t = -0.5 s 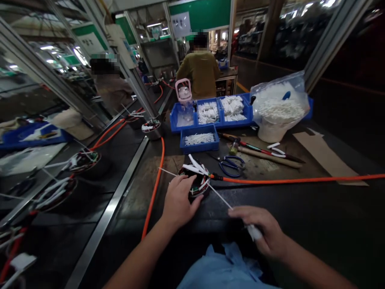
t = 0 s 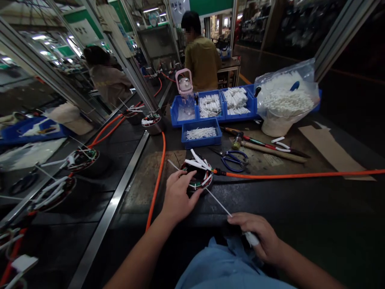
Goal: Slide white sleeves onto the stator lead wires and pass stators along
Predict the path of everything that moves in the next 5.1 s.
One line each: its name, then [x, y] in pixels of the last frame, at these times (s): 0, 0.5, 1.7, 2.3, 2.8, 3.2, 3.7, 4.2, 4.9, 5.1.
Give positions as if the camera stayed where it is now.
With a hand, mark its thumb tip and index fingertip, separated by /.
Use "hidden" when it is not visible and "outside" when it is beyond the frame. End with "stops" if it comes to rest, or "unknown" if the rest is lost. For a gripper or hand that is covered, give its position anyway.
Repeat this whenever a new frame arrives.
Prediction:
stator with orange cable: [196, 175] [196, 177] [196, 174] [194, 174] [193, 175] [194, 177] [197, 174] [191, 180] [190, 183] [191, 183]
white zip tie: [218, 201] [205, 186] [208, 185] [200, 171] hidden hidden hidden hidden hidden hidden
left hand: [199, 189]/[196, 172] [203, 179]/[206, 177] [208, 190]/[212, 187] [205, 192]/[203, 182] [206, 187]/[202, 186] [188, 192]/[184, 174] [206, 194]/[198, 185] [198, 198]/[200, 179] [191, 199]/[190, 188] [190, 200]/[188, 182]
right hand: [249, 238]/[241, 233] [211, 195]/[207, 194] [209, 195]/[212, 200] [200, 171]/[198, 173] [200, 176]/[203, 179] [236, 177]/[231, 165] [320, 159]/[322, 161] [236, 159]/[233, 157] [212, 204]/[200, 190] [203, 208]/[195, 197]

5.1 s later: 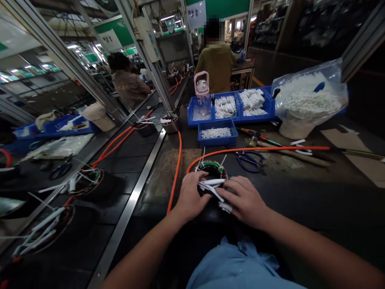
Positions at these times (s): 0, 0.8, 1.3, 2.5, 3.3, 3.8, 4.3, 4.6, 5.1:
white insulating sleeve: hidden hidden hidden hidden hidden hidden hidden [245, 127] [239, 182]
left hand: [210, 193]/[209, 176] [213, 195]/[213, 178] [220, 196]/[211, 177] [209, 185]/[213, 183] [210, 188]/[212, 184] [217, 187]/[219, 177] [220, 191]/[218, 179] [221, 193]/[219, 180] [227, 201]/[217, 180]
right hand: [224, 201]/[216, 190] [221, 177]/[215, 179] [217, 190]/[214, 186] [217, 190]/[208, 182] [221, 181]/[214, 180] [262, 125]/[260, 116] unknown

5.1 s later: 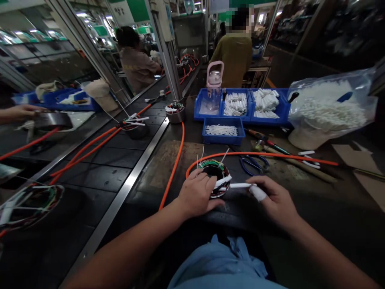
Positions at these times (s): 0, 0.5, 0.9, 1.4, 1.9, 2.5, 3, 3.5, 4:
white insulating sleeve: [241, 185] [220, 192] [218, 192] [210, 191] [212, 189] hidden hidden hidden hidden
left hand: [225, 203]/[217, 180] [224, 200]/[213, 186] [222, 199]/[218, 183] [215, 197]/[214, 194] [215, 194]/[217, 189] [218, 202]/[224, 183] [217, 195]/[218, 186] [217, 194]/[217, 183] [214, 195]/[216, 180]
right hand: [252, 189]/[246, 185] [229, 195]/[217, 193] [230, 196]/[217, 188] [226, 191]/[218, 191] [225, 188]/[222, 189] [235, 183]/[230, 183] [238, 176]/[233, 180] [233, 182]/[227, 184] [233, 179]/[229, 179]

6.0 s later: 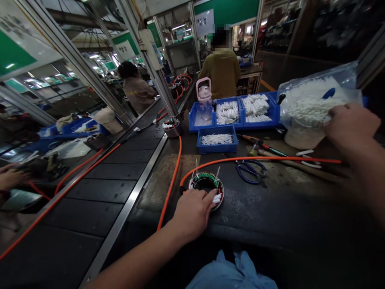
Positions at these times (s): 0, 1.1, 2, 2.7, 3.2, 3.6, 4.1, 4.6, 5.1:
white zip tie: hidden [235, 226] [213, 202] [218, 207] [218, 205] [216, 202] hidden hidden hidden
left hand: [212, 204]/[216, 193] [214, 204]/[218, 192] [213, 203]/[218, 190] [213, 205]/[221, 198] [213, 208]/[221, 200] [212, 209]/[220, 199] [216, 211]/[211, 204] [209, 212]/[202, 208] [199, 208]/[206, 196]

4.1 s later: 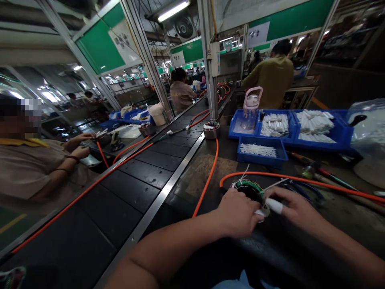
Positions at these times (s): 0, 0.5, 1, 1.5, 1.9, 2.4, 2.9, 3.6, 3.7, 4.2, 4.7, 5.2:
stator with orange cable: [248, 198] [248, 198] [249, 197] [258, 197] [259, 197] [259, 197] [261, 199] [262, 199] [262, 199] [263, 198] [263, 198] [256, 195]
white zip tie: hidden hidden hidden hidden hidden hidden [321, 224] [287, 256] [289, 254] [276, 221] [270, 211] [265, 195]
left hand: [263, 220]/[255, 211] [255, 218]/[245, 212] [244, 210]/[253, 201] [256, 211]/[252, 212] [256, 208]/[252, 213] [257, 209]/[257, 209] [260, 212]/[268, 200] [259, 213]/[266, 197] [261, 214]/[266, 196] [264, 213]/[272, 210] [264, 213]/[274, 210] [261, 213]/[262, 211]
right hand: [265, 200]/[263, 204] [259, 199]/[258, 204] [259, 193]/[257, 197] [290, 179]/[283, 173] outside outside outside/[323, 271] outside outside [277, 231]/[280, 222] [269, 216]/[275, 217] [265, 196]/[271, 201]

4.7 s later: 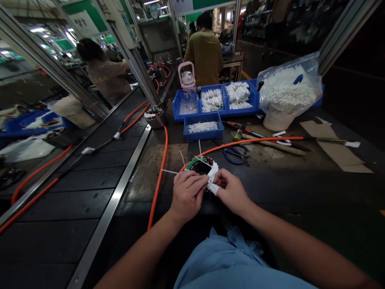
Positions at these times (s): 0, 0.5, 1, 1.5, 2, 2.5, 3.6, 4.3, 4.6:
white zip tie: [209, 181] [203, 170] [202, 171] [201, 171] hidden hidden hidden hidden hidden
white zip tie: hidden hidden hidden hidden hidden [297, 100] [233, 209] stops
left hand: [204, 186]/[211, 180] [203, 186]/[206, 183] [212, 190]/[205, 186] [210, 199]/[208, 181] [210, 190]/[210, 176] [212, 190]/[214, 181] stops
right hand: [209, 186]/[214, 184] [202, 171]/[209, 173] [204, 177]/[206, 179] [218, 162]/[213, 161] [291, 106]/[290, 101] [302, 99]/[305, 90] [276, 259]/[263, 250] [266, 259]/[255, 256] [267, 260]/[255, 254]

